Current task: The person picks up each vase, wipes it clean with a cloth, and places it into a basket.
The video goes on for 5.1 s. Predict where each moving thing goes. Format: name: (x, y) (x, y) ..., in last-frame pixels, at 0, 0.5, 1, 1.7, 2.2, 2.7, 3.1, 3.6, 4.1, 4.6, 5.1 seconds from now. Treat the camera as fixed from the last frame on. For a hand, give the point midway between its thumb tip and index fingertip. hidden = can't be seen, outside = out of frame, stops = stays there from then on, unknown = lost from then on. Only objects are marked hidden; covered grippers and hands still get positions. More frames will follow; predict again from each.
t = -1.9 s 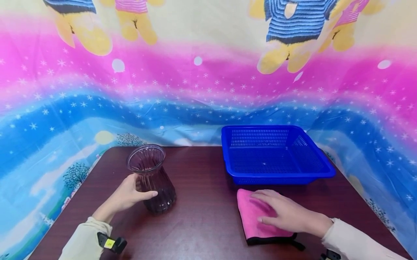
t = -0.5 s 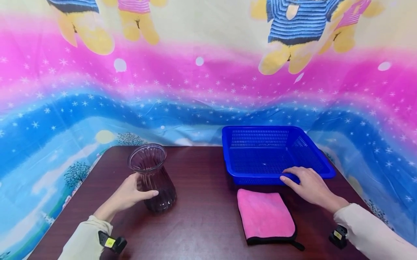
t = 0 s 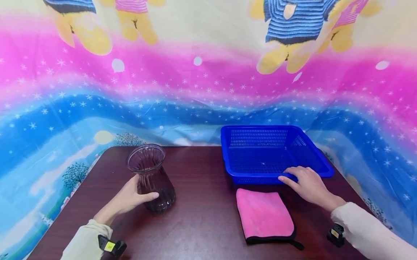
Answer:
purple ribbed glass vase: (153, 181) (154, 182) (154, 181) (156, 174) (161, 165) (167, 154) (174, 148) (184, 143) (195, 138) (206, 132) (217, 128)
left hand: (157, 183) (159, 183) (160, 182) (161, 176) (166, 166) (173, 156) (180, 150) (191, 145) (201, 141) (213, 135) (223, 130)

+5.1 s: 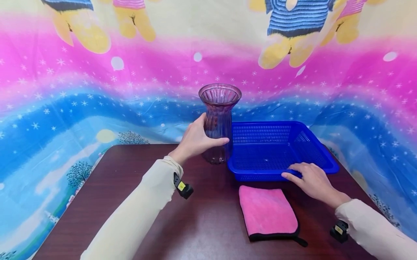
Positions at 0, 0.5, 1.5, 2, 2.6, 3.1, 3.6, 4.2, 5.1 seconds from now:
purple ribbed glass vase: (218, 125) (235, 122) (261, 130) (270, 136) (274, 142) (272, 148) (272, 151) (270, 154) (270, 157)
left hand: (224, 128) (239, 126) (260, 134) (268, 140) (271, 145) (271, 151) (271, 153) (269, 157) (266, 158)

